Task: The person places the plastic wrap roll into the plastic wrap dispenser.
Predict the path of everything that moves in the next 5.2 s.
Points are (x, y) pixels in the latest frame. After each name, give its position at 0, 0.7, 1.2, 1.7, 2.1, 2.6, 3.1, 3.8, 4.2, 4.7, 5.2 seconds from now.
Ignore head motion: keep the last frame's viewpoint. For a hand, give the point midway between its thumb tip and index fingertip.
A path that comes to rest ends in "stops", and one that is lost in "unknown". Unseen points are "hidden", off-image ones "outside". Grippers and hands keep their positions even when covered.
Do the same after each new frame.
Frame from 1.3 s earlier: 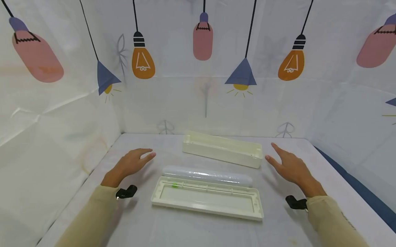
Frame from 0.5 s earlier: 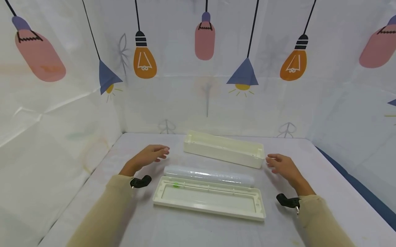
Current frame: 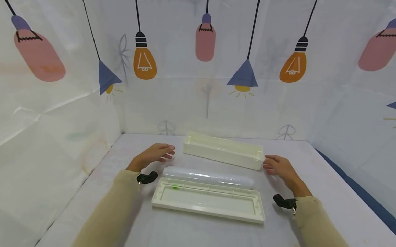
left hand: (173, 150) (177, 145) (179, 143) (184, 142) (183, 140) (185, 141) (185, 141) (183, 141) (182, 141) (179, 142) (176, 142)
right hand: (269, 160) (266, 157) (264, 157) (265, 158) (265, 157) (263, 158) (263, 158) (263, 156) (262, 155) (260, 156) (258, 155)

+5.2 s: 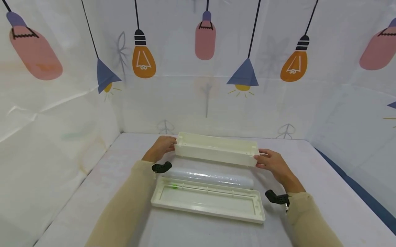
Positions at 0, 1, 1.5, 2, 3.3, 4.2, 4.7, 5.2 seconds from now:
cream plastic dispenser box: (217, 150) (212, 150) (210, 152) (207, 155) stops
left hand: (175, 142) (171, 142) (167, 145) (165, 149) (159, 156) (159, 170) stops
right hand: (258, 154) (253, 155) (250, 155) (249, 158) (252, 162) (255, 175) (254, 178) (252, 181)

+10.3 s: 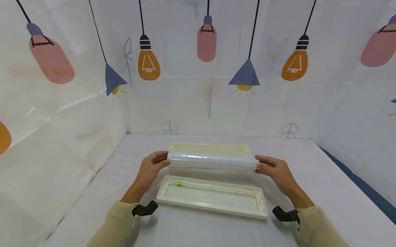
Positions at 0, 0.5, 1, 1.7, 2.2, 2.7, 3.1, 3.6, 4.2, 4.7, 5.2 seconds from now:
plastic wrap roll: (213, 161) (214, 159) (213, 156) (214, 151) (213, 149) (212, 148) stops
left hand: (168, 158) (169, 155) (169, 152) (171, 149) (170, 146) stops
right hand: (258, 162) (258, 160) (259, 157) (258, 153) (258, 150) (256, 149) (254, 148) (253, 147) stops

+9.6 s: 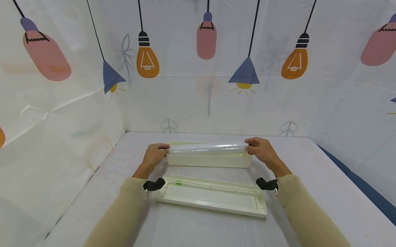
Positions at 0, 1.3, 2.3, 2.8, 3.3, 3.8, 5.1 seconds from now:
cream dispenser lid with green slider: (212, 196) (212, 196) (212, 196) (212, 196) (212, 196) (211, 195) (211, 187)
left hand: (168, 149) (170, 149) (160, 154) (163, 161) (167, 170) (168, 175) (168, 170)
right hand: (248, 146) (247, 145) (257, 159) (259, 171) (256, 183) (255, 187) (256, 178)

